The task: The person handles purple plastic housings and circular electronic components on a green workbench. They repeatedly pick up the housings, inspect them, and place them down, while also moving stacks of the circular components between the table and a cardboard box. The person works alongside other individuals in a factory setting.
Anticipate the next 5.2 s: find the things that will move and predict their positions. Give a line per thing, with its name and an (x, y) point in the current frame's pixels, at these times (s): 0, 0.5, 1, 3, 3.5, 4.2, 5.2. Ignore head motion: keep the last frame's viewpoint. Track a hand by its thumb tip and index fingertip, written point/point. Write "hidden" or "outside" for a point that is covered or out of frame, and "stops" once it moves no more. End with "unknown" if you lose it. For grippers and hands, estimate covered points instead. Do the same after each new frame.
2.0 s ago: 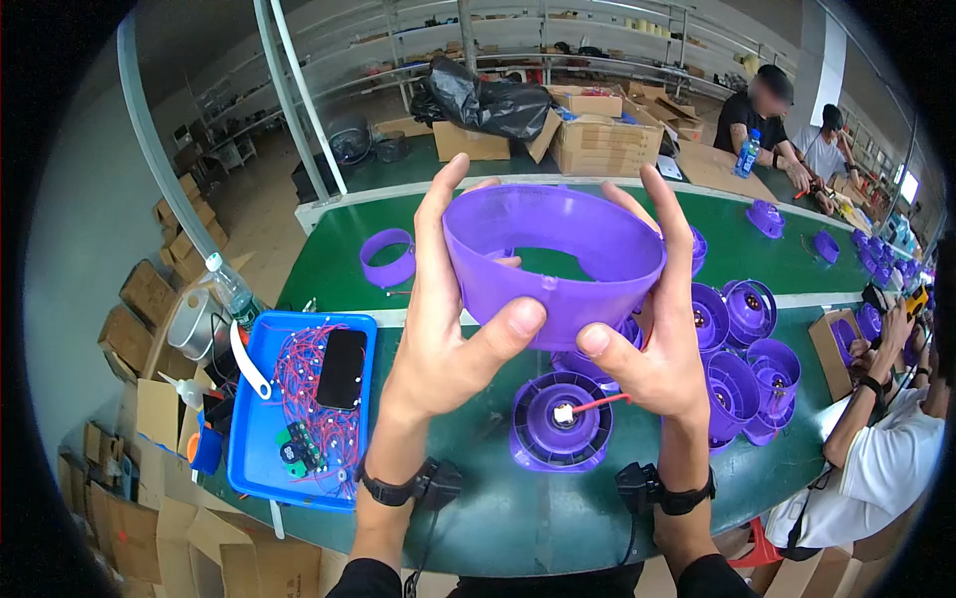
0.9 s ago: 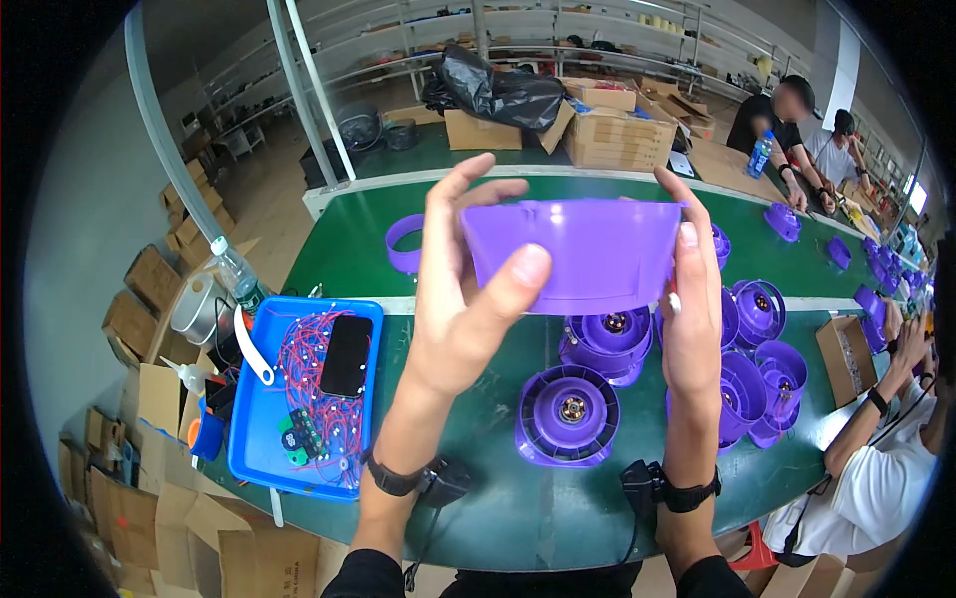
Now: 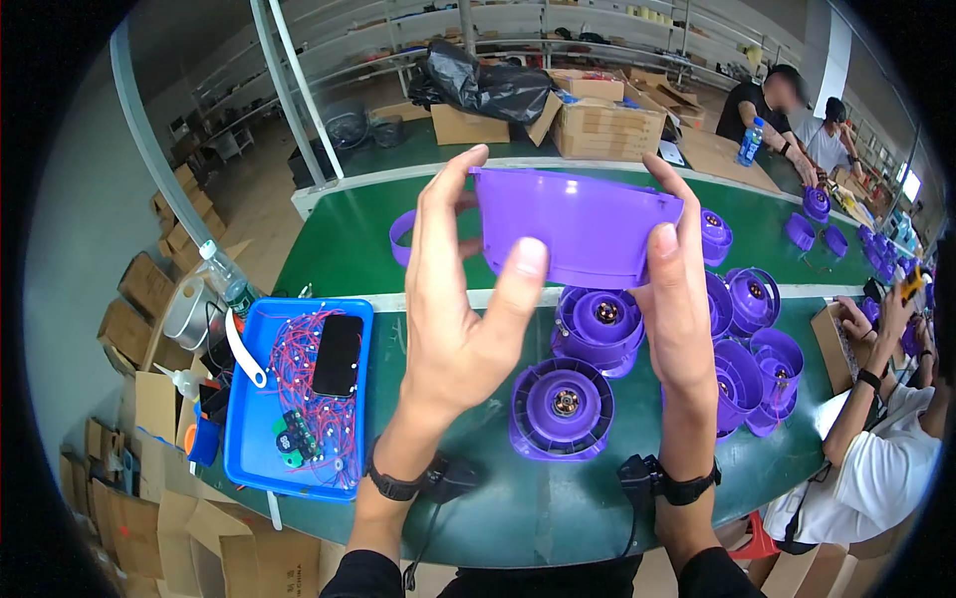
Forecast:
purple ring housing with wire: (575, 227) (588, 222) (592, 225) (604, 216) (596, 214) (582, 212) (434, 216)
left hand: (536, 244)/(474, 156) (572, 295)/(478, 144) (558, 290)/(489, 148) (570, 297)/(459, 124) (571, 306)/(463, 119) (561, 309)/(454, 117) (404, 208)/(395, 209)
right hand: (656, 218)/(647, 167) (682, 217)/(657, 161) (662, 235)/(685, 152) (679, 300)/(715, 157) (668, 309)/(708, 160) (653, 305)/(711, 158) (589, 260)/(580, 206)

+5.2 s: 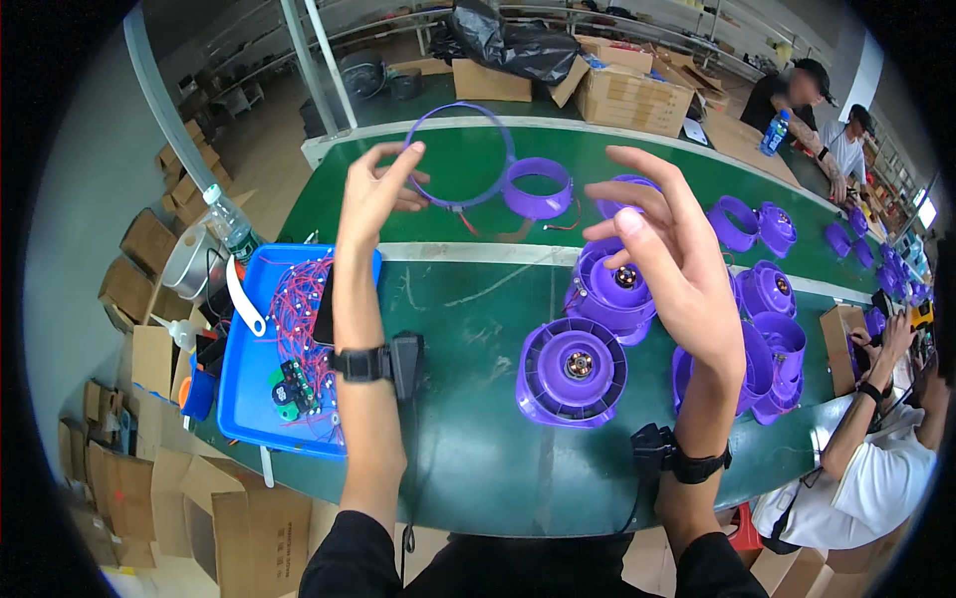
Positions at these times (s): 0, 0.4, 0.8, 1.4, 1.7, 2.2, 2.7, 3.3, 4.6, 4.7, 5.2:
purple ring housing with wire: (459, 155) (358, 188) (386, 205) stops
purple round motor base: (572, 371) (572, 371) (572, 371) (482, 325) (471, 332) (456, 311) (452, 247) (488, 208) (458, 178) stops
purple ring housing with wire: (614, 281) (614, 281) (614, 281) (555, 263) (542, 260) (573, 273) (587, 282) (572, 265) (607, 217) (625, 213) (617, 145)
purple round motor base: (611, 311) (611, 311) (611, 311) (567, 296) (560, 295) (565, 303) stops
left hand: (423, 151)/(411, 153) (365, 196)/(352, 204) (531, 261)/(534, 253) (466, 283)/(486, 271) (463, 287)/(490, 282) (439, 263)/(467, 255) (391, 223)/(400, 210) (502, 224)/(486, 182) (614, 216)/(599, 106) (630, 234)/(599, 95) (570, 173)/(538, 90)
right hand: (628, 210)/(618, 157) (620, 229)/(606, 169) (624, 234)/(601, 172) (601, 296)/(578, 232) (568, 297)/(556, 250) (577, 314)/(591, 304) (595, 327)/(606, 315) (589, 290)/(571, 274) (686, 194)/(668, 199) (724, 197)/(704, 159) (643, 228)/(712, 118)

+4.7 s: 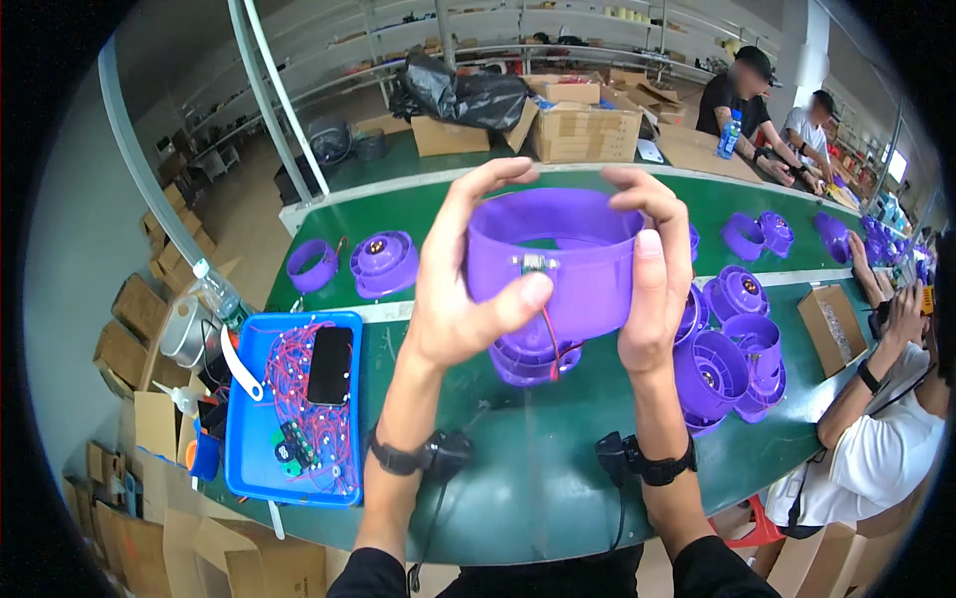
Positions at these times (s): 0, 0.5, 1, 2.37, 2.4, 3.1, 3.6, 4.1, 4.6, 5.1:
purple ring housing with wire: (553, 265) (534, 208) (591, 228) (565, 222) (564, 223) (557, 215) (523, 230) (652, 252) (568, 214) (539, 207)
left hand: (550, 286)/(518, 161) (481, 251)/(463, 170) (563, 333)/(491, 136) (567, 253)/(485, 150) (556, 249)/(488, 148) (571, 298)/(469, 134) (526, 308)/(504, 159) (569, 323)/(593, 184) (607, 326)/(407, 122) (480, 246)/(375, 132)
right hand: (641, 232)/(622, 199) (561, 279)/(630, 156) (593, 306)/(630, 144) (621, 250)/(636, 160) (628, 252)/(638, 161) (637, 285)/(644, 150) (589, 346)/(645, 155) (724, 258)/(698, 157) (639, 306)/(702, 155) (600, 319)/(646, 147)

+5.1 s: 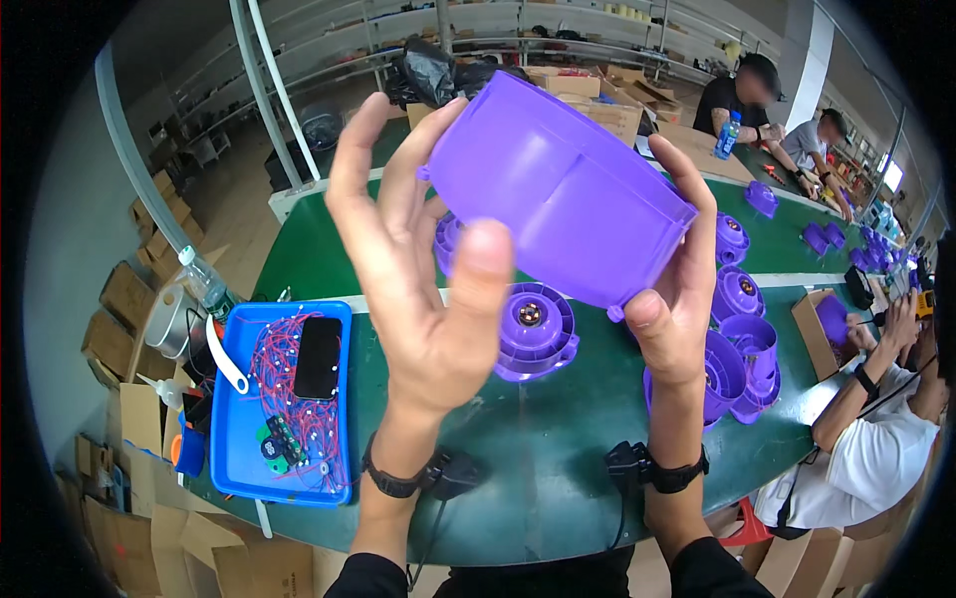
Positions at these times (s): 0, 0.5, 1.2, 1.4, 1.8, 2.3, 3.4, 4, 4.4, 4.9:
purple ring housing with wire: (560, 191) (566, 185) (656, 159) (706, 141) (700, 141) (686, 158) (616, 194) (599, 213) (614, 221) (430, 166)
left hand: (501, 230)/(377, 101) (619, 301)/(453, 97) (534, 197)/(516, 139) (549, 198)/(509, 135) (585, 241)/(484, 137) (500, 210)/(484, 130) (554, 214)/(464, 125) (536, 243)/(479, 126) (481, 244)/(486, 128) (458, 186)/(377, 150)
right hand: (622, 316)/(664, 138) (665, 279)/(712, 132) (708, 217)/(684, 146) (705, 222)/(693, 143) (634, 226)/(672, 139) (697, 218)/(681, 139) (663, 224)/(682, 140) (630, 237)/(665, 150) (647, 230)/(658, 147) (624, 216)/(653, 151)

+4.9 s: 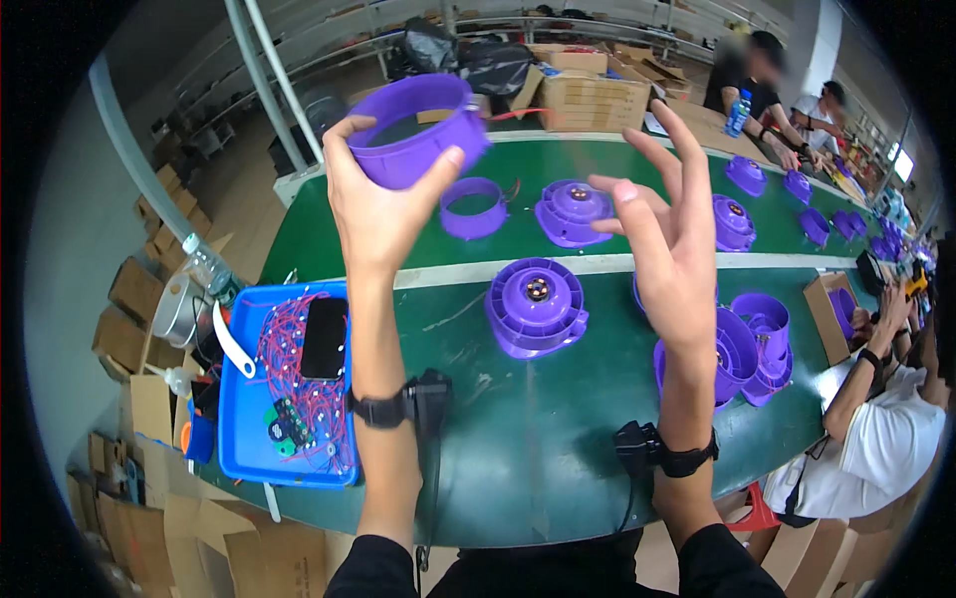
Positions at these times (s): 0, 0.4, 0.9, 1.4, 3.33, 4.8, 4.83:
purple ring housing with wire: (415, 132) (394, 218) (322, 236) stops
purple round motor base: (536, 306) (536, 306) (536, 306) (502, 296) hidden (415, 198) (415, 198)
purple ring housing with wire: (623, 287) (623, 287) (623, 287) (623, 287) hidden (588, 207) (580, 212)
left hand: (455, 158)/(371, 125) (429, 221)/(383, 210) (383, 206)/(367, 190) (486, 267)/(489, 266) (529, 193)/(531, 187) (593, 253)/(494, 94) (595, 242)/(489, 97)
right hand: (629, 182)/(658, 116) (596, 209)/(597, 146) (590, 208)/(590, 144) (586, 227)/(565, 184) unknown

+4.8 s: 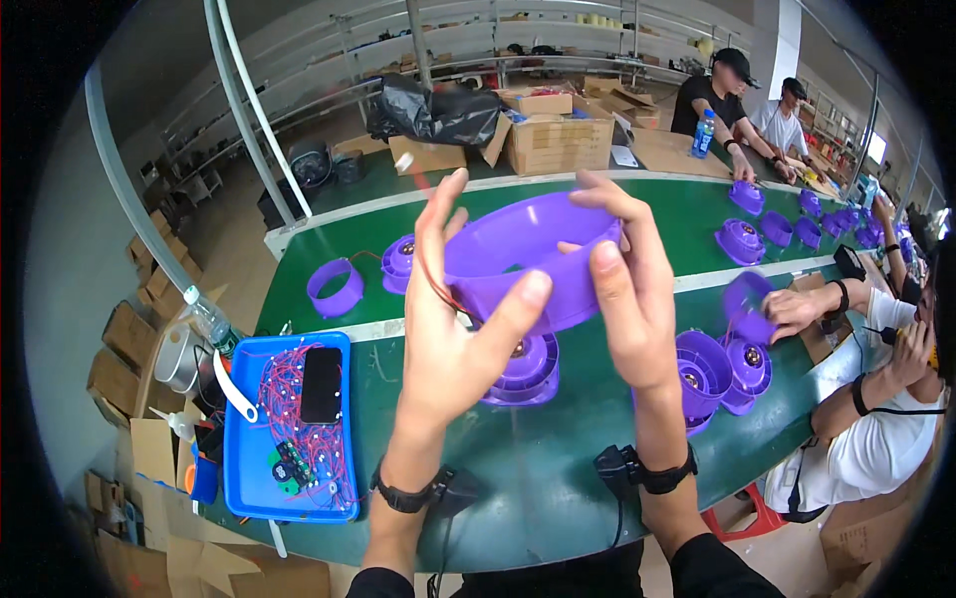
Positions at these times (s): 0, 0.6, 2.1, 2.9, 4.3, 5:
purple ring housing with wire: (533, 265) (539, 254) (558, 250) (541, 250) (520, 268) (522, 246)
left hand: (544, 289)/(454, 174) (567, 331)/(421, 165) (539, 262)/(510, 190) (550, 295)/(455, 166) (466, 303)/(464, 169) (474, 227)/(473, 194)
right hand: (596, 242)/(589, 196) (650, 220)/(600, 177) (642, 220)/(608, 176) (579, 263)/(606, 172) (611, 289)/(602, 158) (555, 253)/(577, 177)

